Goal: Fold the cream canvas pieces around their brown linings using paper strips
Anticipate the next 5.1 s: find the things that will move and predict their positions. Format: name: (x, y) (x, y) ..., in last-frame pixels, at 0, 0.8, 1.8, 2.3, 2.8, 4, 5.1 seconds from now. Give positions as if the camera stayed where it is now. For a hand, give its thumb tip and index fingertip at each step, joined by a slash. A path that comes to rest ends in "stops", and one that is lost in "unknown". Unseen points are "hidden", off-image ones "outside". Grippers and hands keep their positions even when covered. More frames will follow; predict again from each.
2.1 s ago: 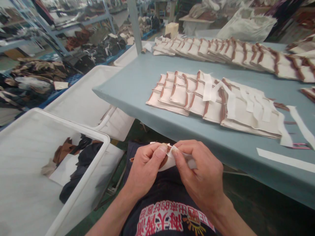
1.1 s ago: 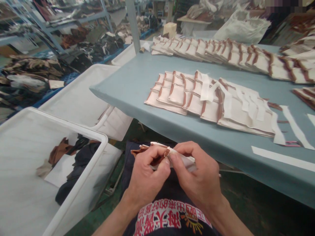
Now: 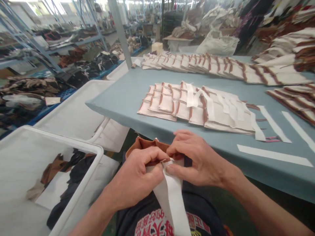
cream canvas piece with brown lining: (160, 174) (167, 169) hidden hidden (191, 203) (178, 177) (163, 177)
white paper strip: (177, 203) (176, 192) hidden hidden (199, 229) hidden hidden
left hand: (161, 167)/(170, 172) (159, 168)/(172, 164) unknown
right hand: (165, 165)/(171, 164) (168, 159)/(177, 170) unknown

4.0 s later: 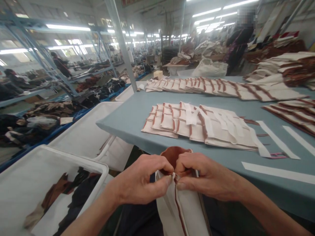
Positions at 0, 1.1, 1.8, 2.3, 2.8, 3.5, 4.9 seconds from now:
cream canvas piece with brown lining: (177, 193) (165, 194) (165, 193) (171, 192) (173, 196) (153, 183) (173, 197)
left hand: (168, 177)/(171, 184) (168, 180)/(162, 183) (164, 174)/(163, 181) (164, 180)/(173, 175) (174, 177)/(163, 189) (140, 161)/(129, 175) (166, 170)/(165, 178)
right hand: (172, 182)/(187, 185) (166, 174)/(177, 178) (176, 176)/(178, 182) (169, 176)/(181, 183) (173, 175)/(178, 186) (174, 182)/(184, 181) (176, 172)/(177, 177)

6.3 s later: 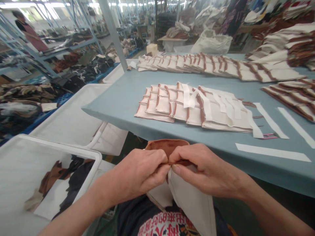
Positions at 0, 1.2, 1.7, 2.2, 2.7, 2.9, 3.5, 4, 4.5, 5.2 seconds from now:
cream canvas piece with brown lining: (177, 187) (175, 180) (168, 184) (169, 186) (173, 191) (173, 192) (172, 192) (170, 194) (173, 192) (175, 189)
left hand: (165, 166)/(160, 173) (166, 166)/(166, 171) (166, 165)/(160, 182) (163, 163)/(158, 182) (170, 174)/(166, 186) (172, 178)/(168, 186) (170, 177)/(166, 186) (165, 177)/(165, 186) (164, 177)/(164, 187) (166, 175)/(166, 184)
right hand: (174, 166)/(176, 173) (170, 160)/(178, 165) (171, 173)/(175, 169) (166, 175)/(175, 171) (170, 176)/(178, 177) (168, 176)/(177, 177) (174, 179)/(179, 181) (167, 179)/(174, 183) (174, 173)/(173, 174) (172, 172)/(174, 178)

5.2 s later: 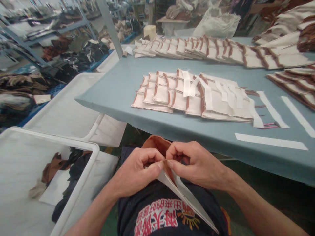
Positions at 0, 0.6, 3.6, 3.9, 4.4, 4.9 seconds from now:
cream canvas piece with brown lining: (171, 178) (172, 176) hidden (155, 157) (158, 175) (160, 178)
white paper strip: (187, 85) (187, 85) (168, 107) (172, 136) (176, 159) (185, 166)
right hand: (169, 162)/(171, 168) (166, 155)/(166, 158) (162, 95)/(165, 107) (158, 119)/(164, 133) (160, 147)/(168, 162) (164, 152)/(175, 166)

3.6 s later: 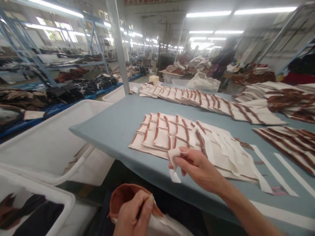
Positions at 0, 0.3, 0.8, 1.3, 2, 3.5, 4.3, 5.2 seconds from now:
white paper strip: (174, 164) (186, 235) outside outside outside outside outside outside
right hand: (171, 156)/(172, 167) (170, 206)/(173, 218) outside outside outside outside outside outside

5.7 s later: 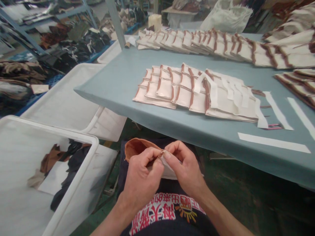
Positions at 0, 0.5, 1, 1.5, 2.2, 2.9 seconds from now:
cream canvas piece with brown lining: (157, 163) (159, 165) (161, 172) (161, 171) (162, 174) (157, 176)
white paper strip: (168, 165) (175, 177) (179, 190) (172, 194) (174, 203) (163, 201)
left hand: (160, 159)/(166, 165) (160, 158)/(167, 164) (154, 160)/(161, 164) (157, 167)/(167, 166) (170, 169)/(149, 181) (157, 191)/(139, 201)
right hand: (164, 153)/(167, 157) (167, 148)/(166, 152) (165, 158)/(173, 163) (164, 162)/(173, 168) (163, 172)/(171, 181) (171, 168)/(184, 171)

